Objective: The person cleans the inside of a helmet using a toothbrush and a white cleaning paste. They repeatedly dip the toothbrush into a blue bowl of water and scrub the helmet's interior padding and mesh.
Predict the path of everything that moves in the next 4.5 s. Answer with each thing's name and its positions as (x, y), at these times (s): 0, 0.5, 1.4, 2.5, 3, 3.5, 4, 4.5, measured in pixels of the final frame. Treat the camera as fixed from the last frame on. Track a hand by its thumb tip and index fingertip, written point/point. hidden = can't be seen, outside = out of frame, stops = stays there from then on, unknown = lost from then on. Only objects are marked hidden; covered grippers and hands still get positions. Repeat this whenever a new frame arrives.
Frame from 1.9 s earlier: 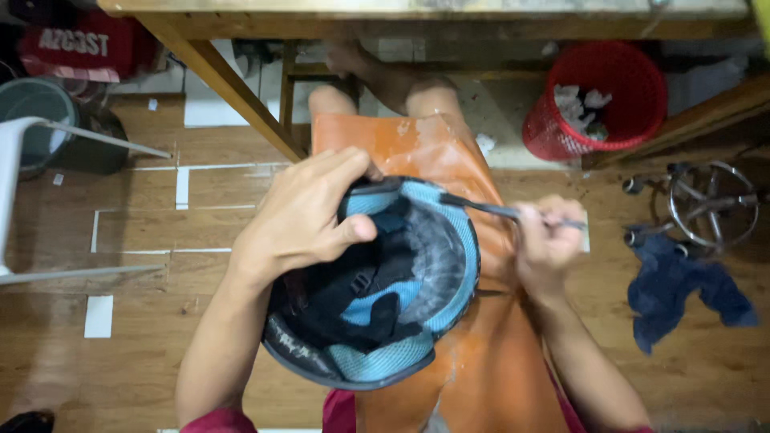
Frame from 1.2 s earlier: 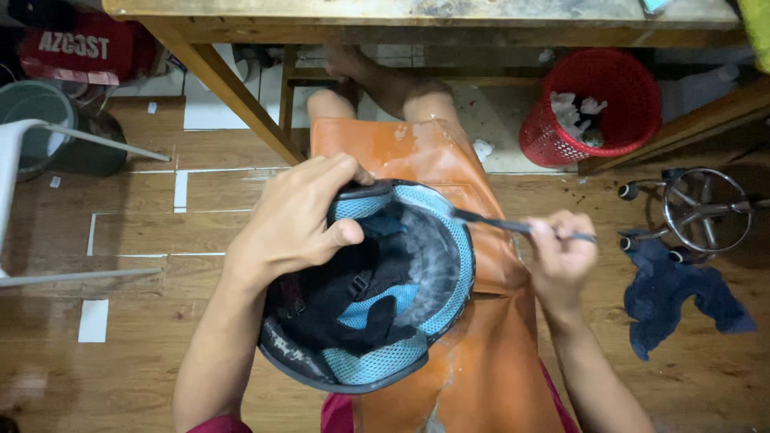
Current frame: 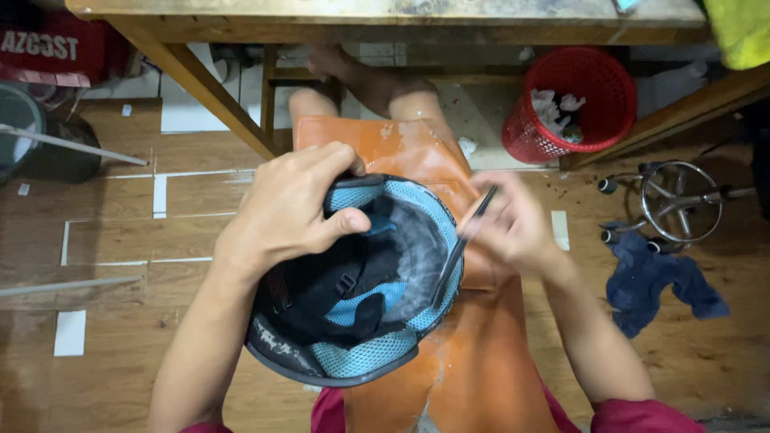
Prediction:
black helmet with blue mesh padding: (355, 280) (353, 283) (321, 298) (354, 292) (363, 288) (361, 288) stops
black toothbrush: (463, 244) (512, 213) outside (489, 260) (507, 249) (478, 283) (489, 253) (510, 241)
left hand: (368, 222)/(353, 181) (368, 223)/(351, 184) (316, 235)/(320, 189) (356, 231)/(342, 185) (377, 245)/(352, 186) (382, 233)/(355, 181) stops
right hand: (470, 218)/(481, 173) (501, 211)/(524, 172) outside (503, 243)/(529, 234) (509, 240)/(535, 228) (493, 260)/(520, 248) (503, 233)/(531, 221) (515, 233)/(541, 222)

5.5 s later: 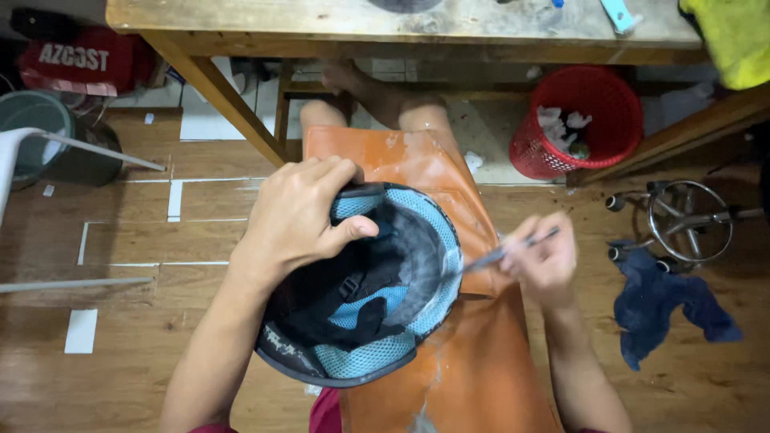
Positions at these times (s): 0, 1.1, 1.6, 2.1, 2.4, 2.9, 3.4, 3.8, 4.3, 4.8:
black toothbrush: (498, 254) (509, 258) (507, 260) (486, 290) (496, 264) (484, 278) (478, 286) (468, 291) (457, 311) (464, 301)
left hand: (381, 230)/(357, 182) (374, 227)/(354, 184) (338, 231)/(320, 199) (335, 230)/(316, 198) (344, 218)/(321, 195) (349, 217)/(322, 197) (346, 221)/(321, 199) stops
right hand: (510, 242)/(539, 233) (528, 249)/(556, 249) (525, 258)/(555, 258) (499, 289)/(498, 280) (508, 274)/(488, 254) (509, 288)/(477, 280) (509, 296)/(477, 282) (504, 297)/(470, 285) (488, 312)/(462, 301) (496, 305)/(467, 292)

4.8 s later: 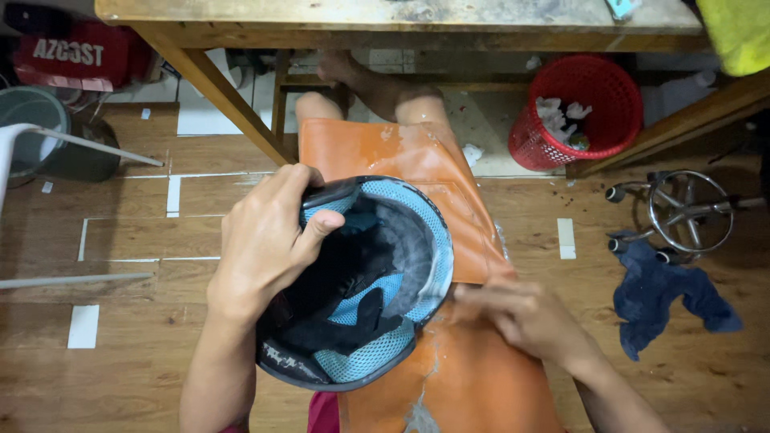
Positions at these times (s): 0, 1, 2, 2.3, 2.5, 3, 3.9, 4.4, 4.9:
black toothbrush: (460, 293) (470, 278) (465, 299) (465, 301) (460, 301) (468, 282) (450, 304) (467, 270) (474, 263)
right hand: (492, 297)/(463, 284) (502, 287)/(473, 275) (505, 307)/(476, 290) (505, 310)/(474, 289) (505, 308)/(475, 287) (506, 300)/(479, 280) (496, 314)/(463, 293) (503, 297)/(472, 280) (508, 286)/(473, 275)

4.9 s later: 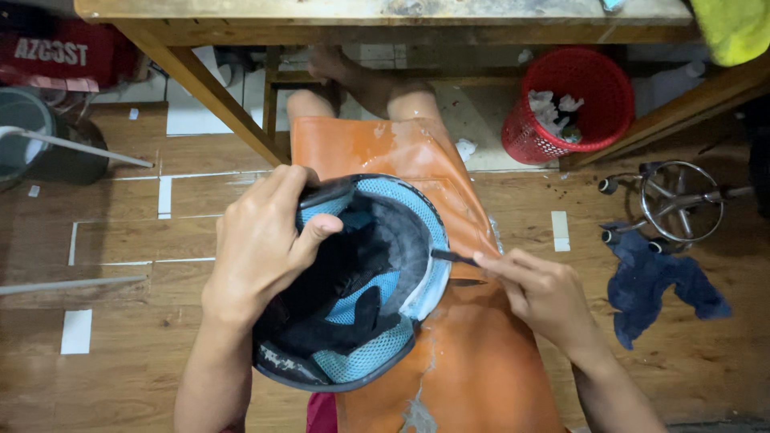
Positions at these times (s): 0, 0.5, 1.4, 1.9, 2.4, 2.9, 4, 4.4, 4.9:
black helmet with blue mesh padding: (350, 283) (351, 285) (333, 276) (339, 266) (340, 268) (340, 266) (339, 266) (341, 267) (340, 280)
black toothbrush: (469, 261) (448, 308) (509, 229) (459, 256) (457, 270) (433, 310) (426, 315) hidden hidden
left hand: (337, 222)/(311, 197) (338, 221)/(311, 197) (325, 238)/(323, 184) (400, 185)/(374, 179) (396, 171)/(373, 175) (398, 149)/(367, 168) (396, 142)/(374, 173) (392, 148)/(370, 174) (387, 168)/(376, 175)
right hand: (504, 283)/(469, 273) (485, 310)/(457, 295) (513, 232)/(516, 228) (460, 224)/(479, 230) (458, 243)/(485, 256) (441, 266)/(468, 281) (429, 272)/(455, 286) (447, 244)/(474, 262) (439, 257)/(468, 268)

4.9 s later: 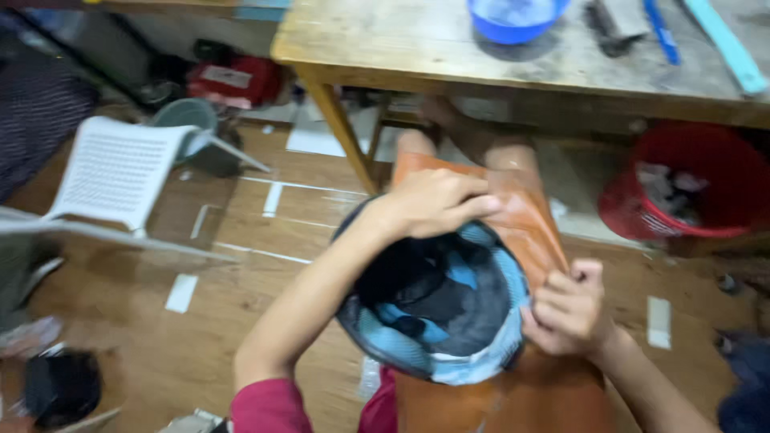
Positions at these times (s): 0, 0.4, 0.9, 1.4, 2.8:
black helmet with blue mesh padding: (431, 292) (430, 293) (424, 293) (409, 289) (428, 281)
black toothbrush: hidden hidden (512, 326) (535, 296) hidden
left hand: (497, 201)/(480, 207) (498, 204)/(468, 209) (491, 207)/(486, 199) (469, 227)/(469, 223) (508, 231)/(485, 213)
right hand: (528, 295)/(555, 313) (532, 267)/(553, 290) (519, 285)/(541, 307) (546, 281)/(549, 284) (518, 235)/(544, 245)

